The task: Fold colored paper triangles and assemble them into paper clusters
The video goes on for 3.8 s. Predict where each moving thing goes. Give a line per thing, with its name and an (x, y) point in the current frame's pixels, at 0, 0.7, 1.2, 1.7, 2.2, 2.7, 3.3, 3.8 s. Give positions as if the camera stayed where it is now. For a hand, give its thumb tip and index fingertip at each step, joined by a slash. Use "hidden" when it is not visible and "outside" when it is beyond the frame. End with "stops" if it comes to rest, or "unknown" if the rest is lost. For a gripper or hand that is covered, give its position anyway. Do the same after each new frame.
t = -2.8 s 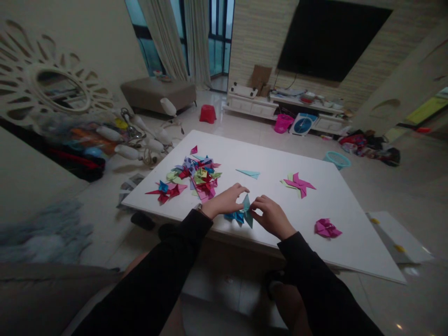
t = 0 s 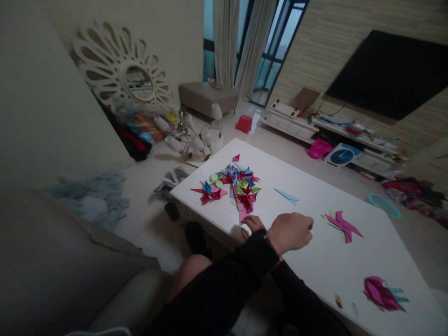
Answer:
blue foil origami cluster: hidden hidden (279, 242) (286, 244) (302, 246) (302, 245) (298, 245) (297, 242)
red foil paper triangle: hidden hidden (310, 237) (300, 245) (303, 256) (303, 253) (301, 250) hidden
left hand: (308, 231)/(309, 230) (306, 221)/(308, 219) (284, 221)/(285, 218) (276, 249)/(275, 244) (294, 263)/(293, 252) (295, 260)/(294, 254) (290, 248)/(288, 242) (291, 247)/(287, 240)
right hand: (239, 227)/(234, 222) (227, 212)/(223, 207) (310, 235)/(312, 244) (303, 248)/(300, 249) (307, 262)/(301, 259) (314, 269)/(308, 260) (300, 255)/(298, 248) (294, 248)/(296, 249)

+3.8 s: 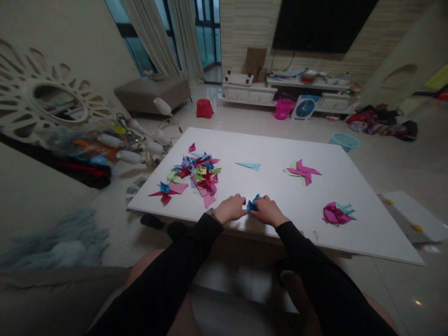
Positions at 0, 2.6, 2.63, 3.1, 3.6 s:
right hand: (252, 210)/(255, 210) (263, 211)/(264, 210) (263, 211)/(264, 210) (264, 211)/(265, 210) (265, 216)/(265, 216)

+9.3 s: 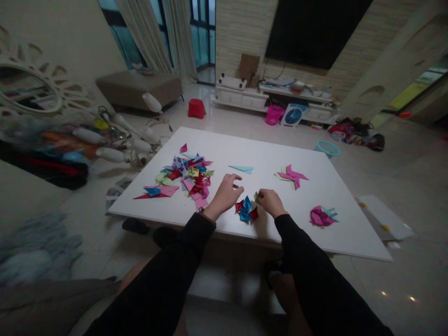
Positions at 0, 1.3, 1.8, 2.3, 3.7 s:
green foil paper triangle: (257, 197) hidden hidden hidden (260, 206)
left hand: (241, 189)/(242, 182) (234, 188)/(236, 190) (193, 176)/(192, 174) (197, 172)/(197, 175) (226, 213)/(229, 216)
right hand: (261, 197)/(258, 199) (241, 203)/(238, 192) (249, 206)/(245, 199) (257, 208)/(255, 207) (261, 209)/(258, 208)

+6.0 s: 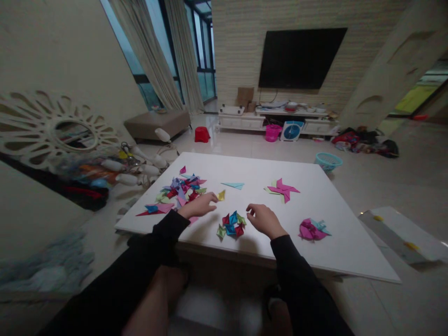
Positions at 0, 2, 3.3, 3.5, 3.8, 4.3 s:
right hand: (249, 214)/(247, 212) (244, 228)/(244, 228) (244, 232)/(244, 232) stops

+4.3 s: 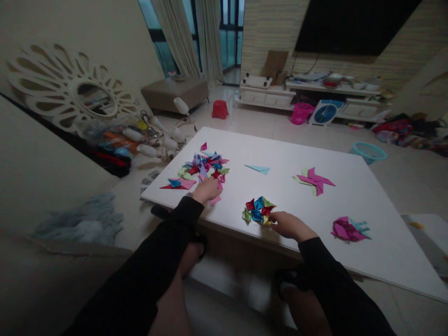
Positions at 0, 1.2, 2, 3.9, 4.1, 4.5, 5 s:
red foil paper triangle: hidden (237, 189) (250, 189) hidden (260, 224) (262, 224) (258, 223)
left hand: (219, 190)/(216, 188) (236, 194)/(237, 194) (250, 195)/(244, 198) unknown
right hand: (273, 225)/(269, 222) (266, 224)/(263, 219) (255, 252)/(250, 248) unknown

